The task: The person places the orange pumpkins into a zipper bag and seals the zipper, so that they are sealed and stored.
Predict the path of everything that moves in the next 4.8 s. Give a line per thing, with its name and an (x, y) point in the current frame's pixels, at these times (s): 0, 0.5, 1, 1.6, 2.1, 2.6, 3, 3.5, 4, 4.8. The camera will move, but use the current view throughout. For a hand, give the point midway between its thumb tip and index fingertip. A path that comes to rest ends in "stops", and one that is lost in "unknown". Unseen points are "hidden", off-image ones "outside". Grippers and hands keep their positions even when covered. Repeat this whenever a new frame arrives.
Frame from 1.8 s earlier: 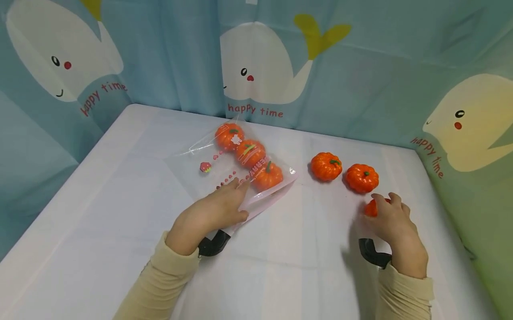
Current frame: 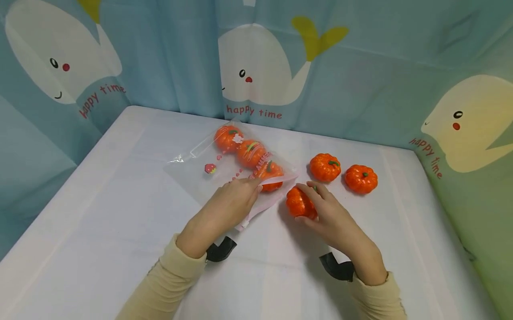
small orange pumpkin: (302, 203) (278, 203) (274, 206) (270, 209) (268, 210) (266, 205) (268, 205) (264, 202) (259, 198) (247, 187)
left hand: (262, 190) (267, 190) (269, 193) (265, 198) (257, 205) (261, 199) (260, 197) (259, 199) (260, 194) (258, 198)
right hand: (299, 204) (277, 207) (273, 209) (274, 210) (279, 225) (267, 220) (274, 223) (273, 223) (264, 225) (263, 221)

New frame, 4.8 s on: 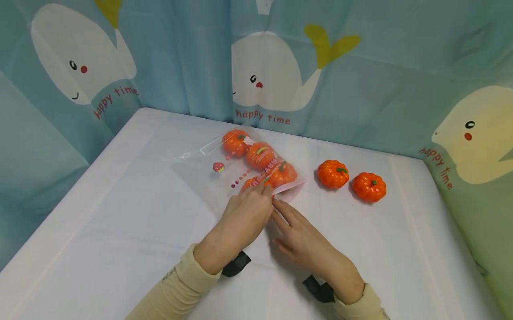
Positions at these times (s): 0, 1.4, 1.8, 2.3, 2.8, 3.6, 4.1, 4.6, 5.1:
small orange pumpkin: (333, 174) (332, 174) (331, 174) (332, 178) (329, 184) (329, 187) (328, 188) (320, 189) (317, 199)
right hand: (270, 225) (329, 185) (329, 181) (330, 180) (325, 186) (327, 188) (326, 189) (319, 192) (313, 202)

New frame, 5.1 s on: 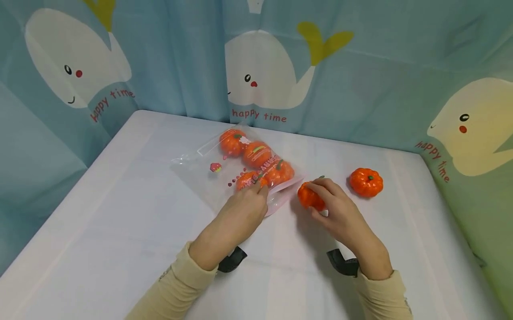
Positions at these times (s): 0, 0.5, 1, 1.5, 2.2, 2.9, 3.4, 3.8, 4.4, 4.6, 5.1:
small orange pumpkin: (313, 196) (313, 203) (288, 207) (277, 210) (277, 210) (277, 207) (274, 205) (269, 203) (263, 198) stops
right hand: (310, 199) (307, 206) (282, 214) (273, 218) (273, 224) (275, 225) (276, 231) (271, 234) (265, 236) (269, 232) (267, 231)

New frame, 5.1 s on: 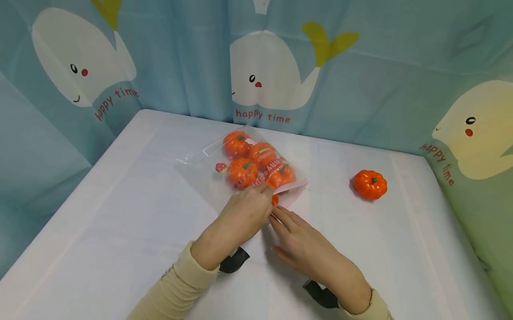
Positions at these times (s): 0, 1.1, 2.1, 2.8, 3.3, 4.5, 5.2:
small orange pumpkin: (265, 198) (254, 188) (250, 188) stops
small orange pumpkin: (370, 184) (370, 184) (370, 184) (370, 184) (370, 184) (363, 188) (360, 190)
right hand: (270, 233) (269, 229) (282, 219) (296, 213) (337, 195) (361, 191) (359, 192)

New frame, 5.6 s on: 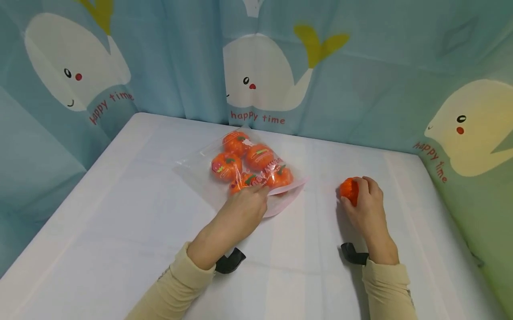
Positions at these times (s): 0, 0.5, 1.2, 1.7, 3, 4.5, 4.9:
small orange pumpkin: (353, 191) (344, 192) (320, 195) (303, 205) (272, 215) (270, 209) (266, 206)
right hand: (351, 190) (342, 191) (319, 197) (300, 208) (271, 219) (273, 233) (270, 236)

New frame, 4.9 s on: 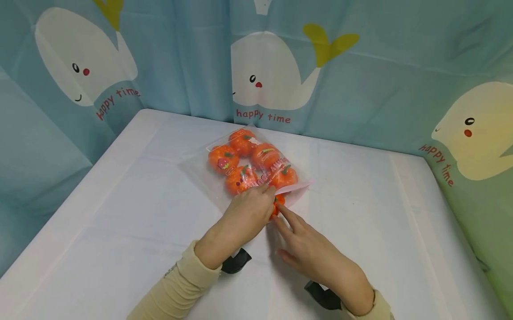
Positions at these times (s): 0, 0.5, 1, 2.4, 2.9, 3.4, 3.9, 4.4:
clear zipper bag with pink print: (246, 173) (246, 173) (246, 173) (247, 174) (247, 174) (249, 171) (253, 166) (253, 162)
small orange pumpkin: (241, 181) (241, 181) (241, 181) (241, 181) (241, 181) (243, 177) (256, 176) hidden
small orange pumpkin: (271, 204) (267, 200) hidden (264, 192) (264, 192) (265, 192) (273, 179) hidden
left hand: (272, 206) (272, 205) (273, 202) (265, 201) (253, 224) (259, 215) (272, 199) (274, 170)
right hand: (275, 235) (275, 230) (273, 230) (281, 227) (276, 232) (279, 225) (282, 199) (282, 175)

